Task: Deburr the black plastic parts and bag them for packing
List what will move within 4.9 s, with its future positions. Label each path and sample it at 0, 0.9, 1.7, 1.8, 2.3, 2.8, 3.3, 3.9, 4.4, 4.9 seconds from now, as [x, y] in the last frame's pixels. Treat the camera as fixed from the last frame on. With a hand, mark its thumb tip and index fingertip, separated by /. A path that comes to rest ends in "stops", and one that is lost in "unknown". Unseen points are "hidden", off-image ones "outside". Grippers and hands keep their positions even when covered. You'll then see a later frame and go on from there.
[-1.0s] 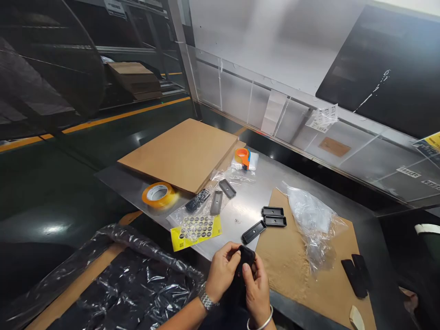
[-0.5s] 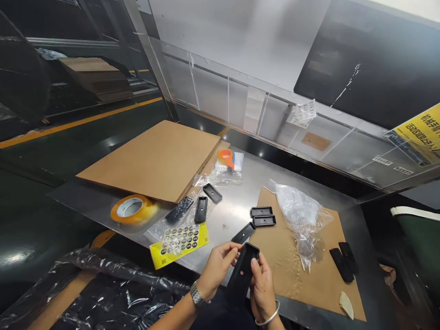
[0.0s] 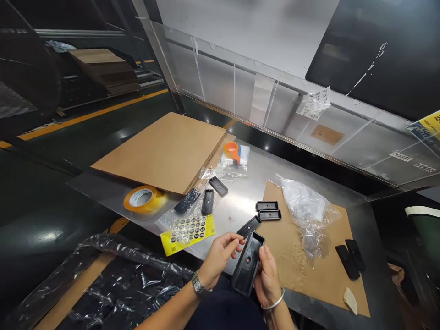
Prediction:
black plastic shell: [248, 264] [243, 268] [244, 268] [244, 268] [251, 270] [245, 280] [243, 260] [252, 249] [257, 253] [263, 249]
left hand: [243, 240]/[245, 241] [242, 252]/[243, 243] [245, 235]/[244, 243] [246, 237]/[250, 237] [252, 250]/[256, 239] [249, 249]/[258, 263] [249, 249]/[253, 241] [254, 261]/[254, 236] [261, 266]/[264, 239] [267, 241]/[269, 236]
right hand: [261, 247]/[254, 240] [255, 252]/[250, 243] [254, 254]/[249, 244] [254, 253]/[249, 244] [264, 244]/[256, 263] [248, 258]/[249, 247] [272, 241]/[263, 238] [267, 256]/[262, 248] [273, 247]/[270, 250] [285, 238]/[276, 240]

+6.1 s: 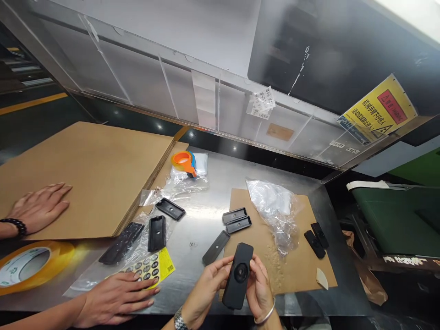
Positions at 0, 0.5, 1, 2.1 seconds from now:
black plastic shell: [238, 276] [224, 284] [215, 277] [210, 284]
left hand: [233, 264]/[238, 256] [230, 271]/[236, 269] [213, 261]/[223, 268] [218, 280]/[213, 267]
right hand: [250, 260]/[248, 254] [241, 272]/[237, 265] [244, 274]/[242, 269] [233, 283]/[230, 277]

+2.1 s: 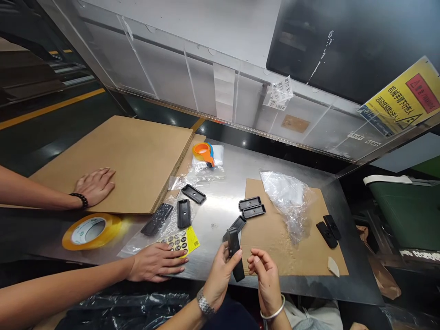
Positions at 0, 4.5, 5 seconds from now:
black plastic shell: [236, 254] [228, 248] [218, 267]
utility knife: hidden [299, 208] [250, 247]
left hand: [243, 251]/[237, 241] [152, 245]/[164, 244] [213, 227]/[227, 229]
right hand: [255, 256]/[252, 251] [303, 209]/[306, 198] [250, 250]/[247, 233]

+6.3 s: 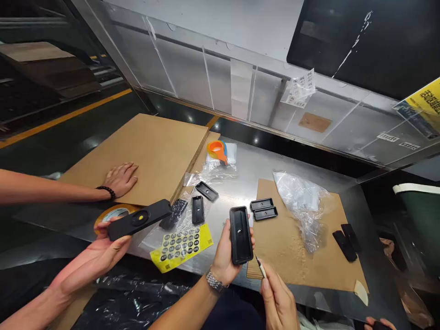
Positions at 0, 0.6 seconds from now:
right hand: [266, 283]/[259, 264] [268, 269]/[262, 281]

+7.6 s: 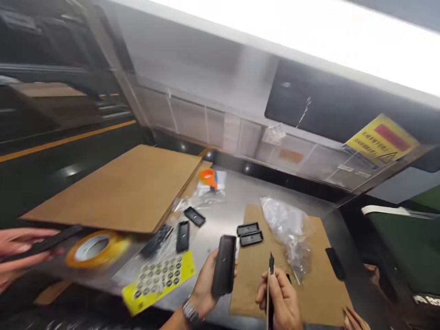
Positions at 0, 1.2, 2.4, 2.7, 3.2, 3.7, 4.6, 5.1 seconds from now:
black plastic shell: [224, 266] [226, 262] [229, 266] [228, 266] [226, 265] [220, 257] [216, 255] [216, 254]
utility knife: hidden [234, 302] [235, 313] [234, 316] [243, 304] [238, 296] [229, 299] [229, 297]
left hand: [223, 251]/[235, 254] [225, 250]/[237, 253] [227, 254]/[239, 257] [226, 255]/[238, 258] [224, 253]/[235, 256] [216, 248]/[228, 248] [210, 247]/[225, 245] [209, 246]/[224, 245]

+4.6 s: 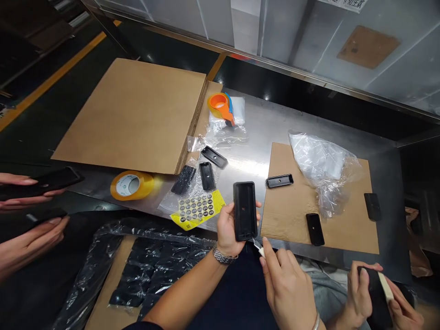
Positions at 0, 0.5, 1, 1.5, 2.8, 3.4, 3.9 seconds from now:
utility knife: [265, 257] [266, 256] [267, 253] [267, 251] [279, 250] [253, 265] [253, 262]
left hand: [235, 201]/[255, 200] [235, 201]/[254, 200] [236, 200]/[255, 199] [238, 201]/[252, 199] [237, 198]/[255, 204] [227, 199]/[249, 201] [228, 201]/[252, 203]
right hand: [264, 261]/[264, 239] [265, 259]/[264, 237] [266, 257]/[266, 236] [266, 254]/[265, 235] [272, 233]/[264, 233] [248, 253]/[243, 272] [247, 252]/[243, 268]

